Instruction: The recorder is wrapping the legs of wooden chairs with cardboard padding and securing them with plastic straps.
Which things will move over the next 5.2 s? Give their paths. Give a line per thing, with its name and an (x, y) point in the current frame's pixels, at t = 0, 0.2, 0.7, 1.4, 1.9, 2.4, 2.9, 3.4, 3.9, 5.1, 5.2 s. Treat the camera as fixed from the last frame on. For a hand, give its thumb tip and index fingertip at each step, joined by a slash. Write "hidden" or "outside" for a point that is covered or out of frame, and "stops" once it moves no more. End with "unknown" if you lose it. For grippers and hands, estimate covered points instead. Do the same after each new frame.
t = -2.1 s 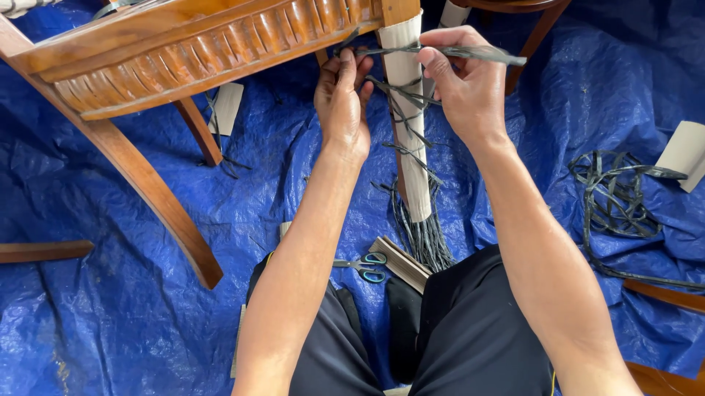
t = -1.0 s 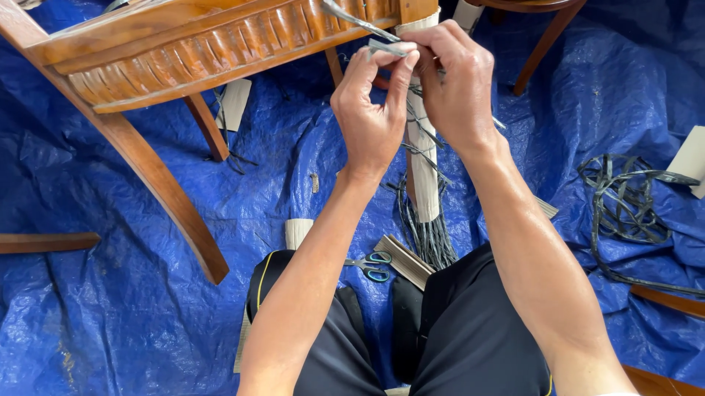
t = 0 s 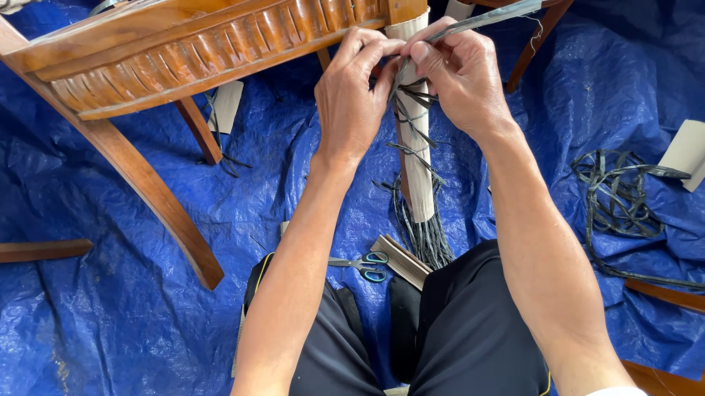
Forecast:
dark grey plastic strap: (405, 52) (409, 54) (406, 47) (403, 53) (416, 53) (404, 97) stops
left hand: (398, 58)/(401, 43) (407, 55)/(403, 46) (403, 51)/(395, 56) (385, 48)/(393, 51) (371, 46)/(378, 52) (300, 82)/(305, 87) (302, 89)/(303, 105) (308, 94)/(309, 106) (311, 95)/(314, 98) (302, 100)/(304, 105) (300, 101)/(303, 105)
right hand: (416, 47)/(413, 57) (413, 58)/(418, 56) (408, 50)/(421, 47) (411, 56)/(420, 55) (448, 56)/(459, 63) (473, 148)/(478, 151) (450, 225)/(452, 225) (441, 238)/(445, 236) (445, 236)/(448, 236) stops

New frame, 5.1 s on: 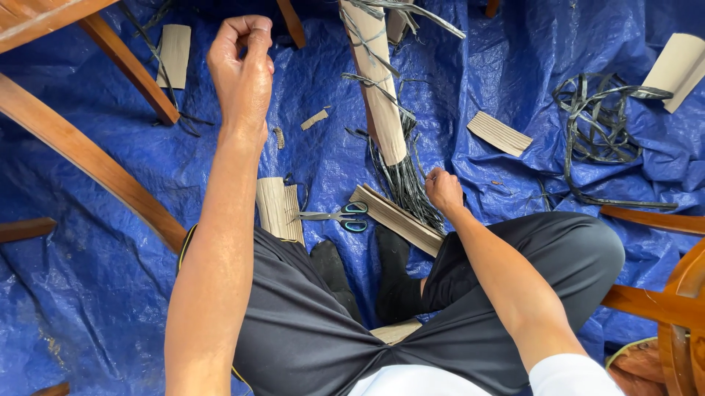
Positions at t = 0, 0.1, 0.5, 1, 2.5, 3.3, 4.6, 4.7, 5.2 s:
dark grey plastic strap: (424, 171) (426, 170) (431, 112) (393, 74) (389, 130) (393, 132) (383, 131) (383, 130) (385, 113)
left hand: (266, 23)/(271, 30) (265, 24)/(269, 30) (288, 42)/(290, 42) (360, 99)/(362, 82) (378, 146)/(374, 145) (395, 131)/(386, 134) (375, 101)/(369, 130) (377, 104)/(370, 132) (363, 113)/(365, 119)
right hand: (429, 179)/(429, 179) (432, 175)/(433, 176) (437, 120)/(435, 122) (405, 83)/(401, 86) (398, 135)/(401, 123) (393, 140)/(389, 126) (392, 139)/(389, 128) (393, 136)/(393, 127) (403, 122)/(409, 116)

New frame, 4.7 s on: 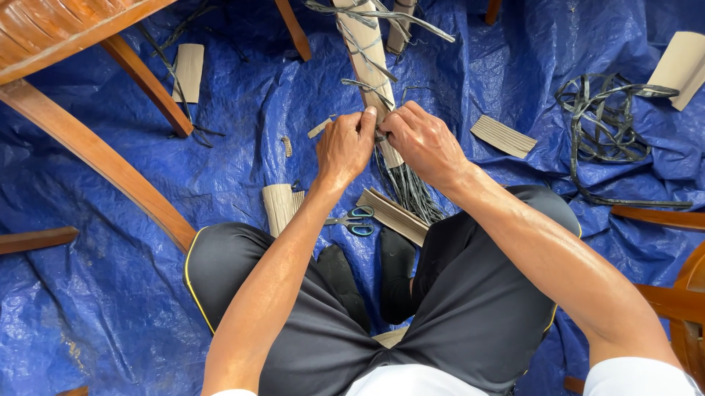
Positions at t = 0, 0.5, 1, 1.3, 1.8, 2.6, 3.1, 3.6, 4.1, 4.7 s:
dark grey plastic strap: (379, 133) (380, 116) (386, 113) (384, 115) (380, 111) (385, 114) stops
left hand: (372, 108)/(368, 135) (361, 116)/(364, 122) (346, 110)/(352, 111) (347, 112)/(356, 113) (371, 127)/(372, 126) (371, 125)/(380, 113) (380, 123)/(376, 119) (381, 114)/(384, 119) (365, 110)/(369, 113) (358, 110)/(362, 114)
right hand: (389, 139)/(388, 130) (397, 125)/(402, 119) (412, 111)/(418, 107) (399, 122)/(401, 118) (392, 114)/(396, 107) (386, 126)/(386, 121) (386, 125)/(387, 114) (385, 124)/(392, 117) (393, 123)/(402, 120) (412, 127)/(423, 124)

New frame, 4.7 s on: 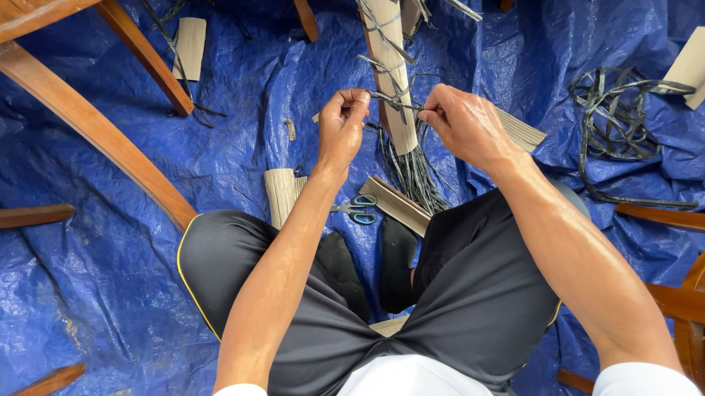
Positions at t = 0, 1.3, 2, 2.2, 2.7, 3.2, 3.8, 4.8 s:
dark grey plastic strap: hidden hidden hidden (448, 136) (393, 110) (378, 118) (367, 124) (378, 138)
left hand: (366, 94)/(369, 99) (329, 127)/(328, 112) (345, 129)/(341, 114) (357, 119)/(354, 107) (355, 114)/(355, 102) (353, 119)/(351, 122) (348, 123)/(346, 126) (376, 153)/(372, 152)
right hand: (422, 114)/(434, 111) (445, 162)/(448, 160) (439, 178)/(445, 179) (445, 145)/(445, 150) (399, 109)/(388, 99) (414, 127)/(419, 128) (405, 146)/(406, 144) (387, 130)/(384, 115)

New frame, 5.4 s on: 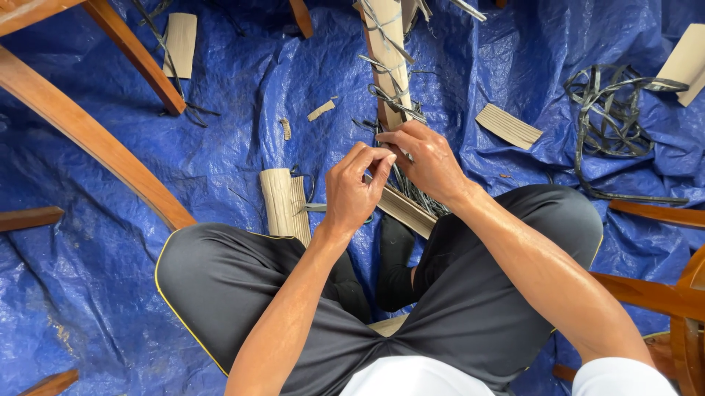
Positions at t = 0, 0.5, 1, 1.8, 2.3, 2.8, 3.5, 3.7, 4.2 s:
dark grey plastic strap: (387, 148) (384, 140) (388, 134) (391, 128) (395, 127) (395, 131) (380, 128) (380, 125) (385, 128)
left hand: (394, 157)/(390, 155) (382, 143)/(386, 136) (385, 132)/(382, 150) (359, 125)/(361, 125) (374, 126)/(374, 123) (392, 135)/(391, 131) (355, 112)/(356, 117) (351, 119)/(352, 122) (385, 136)/(380, 137)
right hand: (394, 152)/(382, 136) (395, 149)/(388, 142) (393, 150)/(393, 145) (411, 133)/(418, 134) (418, 133)/(419, 131) (403, 136)/(400, 127) (400, 132)/(397, 127) (407, 136)/(394, 128) (393, 132)/(395, 126)

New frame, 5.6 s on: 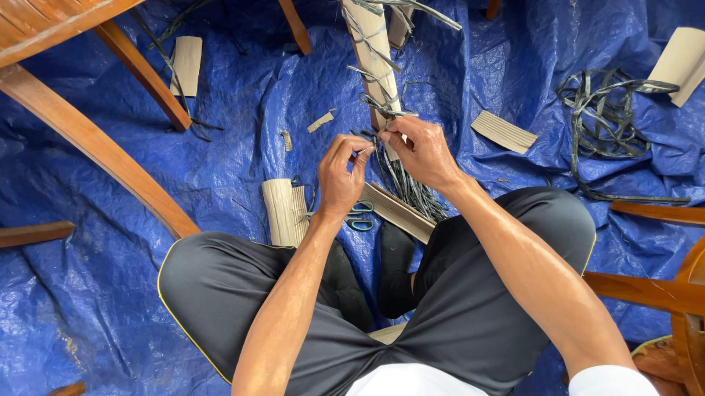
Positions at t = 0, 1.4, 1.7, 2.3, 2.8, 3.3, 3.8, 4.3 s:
dark grey plastic strap: (376, 139) (387, 124) (395, 127) (391, 132) stops
left hand: (375, 148)/(368, 146) (385, 132)/(380, 127) (389, 136)/(385, 131) (383, 137)/(387, 129) (383, 136)/(380, 132) (377, 134)/(374, 131) (368, 128)/(365, 129) (368, 132)/(364, 120)
right hand: (383, 135)/(388, 134) (391, 133)/(394, 121) (396, 135)/(403, 130) (395, 137)/(400, 132) (395, 137)/(399, 133) (396, 138)/(401, 135) (398, 140)/(400, 137) (415, 140)/(423, 132)

